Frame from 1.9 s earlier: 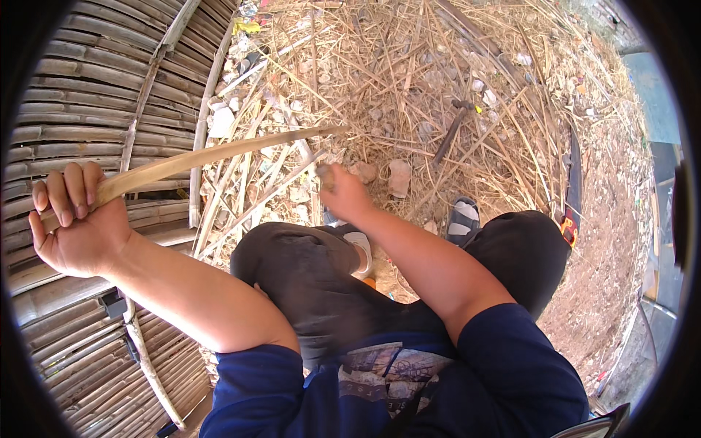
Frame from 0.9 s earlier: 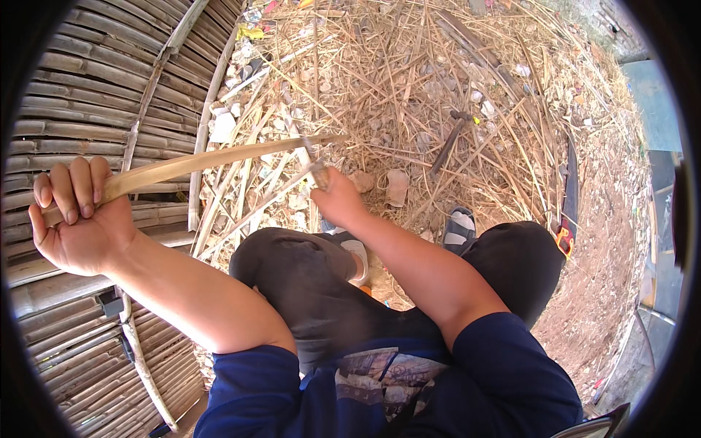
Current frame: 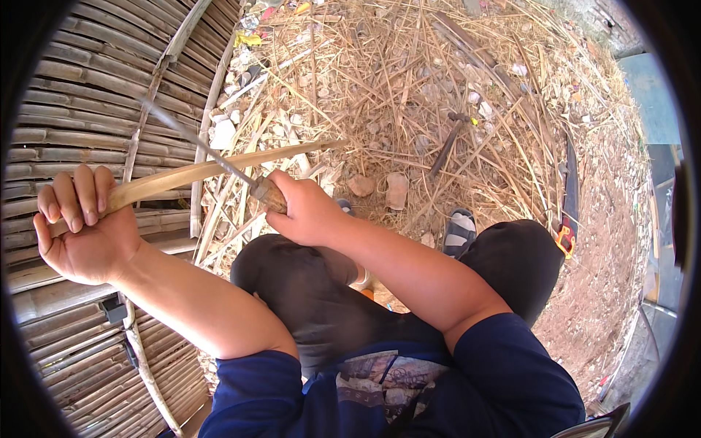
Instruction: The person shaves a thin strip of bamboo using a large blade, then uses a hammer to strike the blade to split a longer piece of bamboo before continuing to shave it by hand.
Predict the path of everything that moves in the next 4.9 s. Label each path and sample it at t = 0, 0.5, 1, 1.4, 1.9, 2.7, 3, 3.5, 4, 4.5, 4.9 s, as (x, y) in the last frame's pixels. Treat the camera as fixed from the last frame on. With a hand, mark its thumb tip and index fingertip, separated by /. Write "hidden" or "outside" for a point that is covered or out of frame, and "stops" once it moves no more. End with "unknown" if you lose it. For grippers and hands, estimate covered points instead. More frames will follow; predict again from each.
thin bamboo strip: (208, 169) (207, 167) (204, 169) (207, 169) (204, 168) (211, 165) (213, 167) (220, 158) stops
large knife with wooden handle: (215, 155) (304, 150) (334, 157) (211, 160) (295, 150) (217, 157) (274, 159) (237, 144) (252, 139) (343, 161) (279, 159)
left hand: (41, 215)/(56, 221) (42, 212)/(61, 223) (45, 210)/(64, 222) (47, 212)/(65, 227) (48, 206)/(64, 217) (49, 207)/(63, 216) (54, 203)/(65, 208) (63, 180)/(77, 188) (58, 179)/(72, 186) (60, 180)/(76, 190) (57, 188)/(76, 200)
right hand: (272, 215)/(275, 194) (316, 195)/(323, 181) (344, 199)/(352, 184) (273, 215)/(275, 190) (309, 198)/(316, 180) (272, 218)/(276, 198) (305, 214)/(309, 197) (284, 210)/(286, 186) (286, 200)/(293, 184) (345, 198)/(354, 182) (306, 205)/(308, 185)

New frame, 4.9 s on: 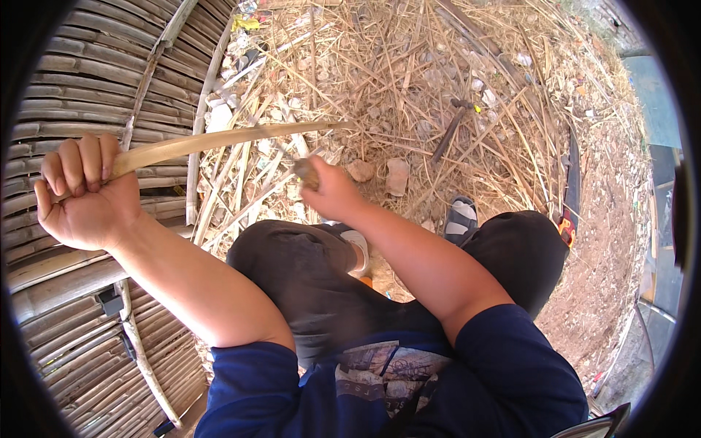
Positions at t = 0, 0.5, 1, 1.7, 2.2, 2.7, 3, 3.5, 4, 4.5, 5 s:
large knife with wooden handle: (276, 143) (243, 121) (307, 130) (308, 129) (342, 142) (297, 142) (320, 135) (306, 131) (303, 137) (230, 133) (297, 127)
left hand: (44, 183)/(64, 194) (45, 204)/(67, 213) (43, 201)/(60, 194) (42, 191)/(57, 184) (46, 177)/(61, 172) (50, 165)/(63, 158) (54, 165)/(65, 156) (63, 174)/(72, 162) (63, 177)/(72, 162) (61, 171)/(71, 158) (59, 169)/(70, 156)
right hand: (303, 190)/(306, 169) (293, 182)/(295, 162) (316, 176)/(326, 162) (316, 176)/(326, 165) (343, 184)/(352, 171) (310, 191)/(317, 173) (327, 181)/(333, 161) (328, 187)/(333, 173) (323, 189)/(329, 173) (288, 193)/(290, 172) (312, 178)/(322, 165)

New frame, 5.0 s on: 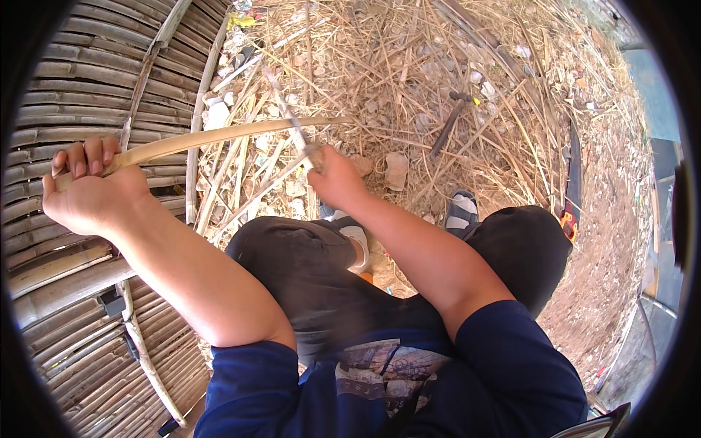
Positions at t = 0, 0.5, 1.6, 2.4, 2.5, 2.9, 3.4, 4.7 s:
thin bamboo strip: (215, 135) (213, 136) (207, 150) (202, 135) (200, 133) (201, 131) (207, 132) (200, 135)
large knife with wooden handle: (294, 123) (320, 130) (330, 125) (316, 124) (289, 119) (307, 137) (291, 115) (340, 141)
right hand: (309, 173)/(319, 160) (339, 179)/(346, 166) (339, 172)/(345, 166) (331, 174)/(336, 160) (313, 174)/(317, 159) (321, 183)/(331, 169) (311, 175)/(320, 166) (349, 187)/(360, 176)

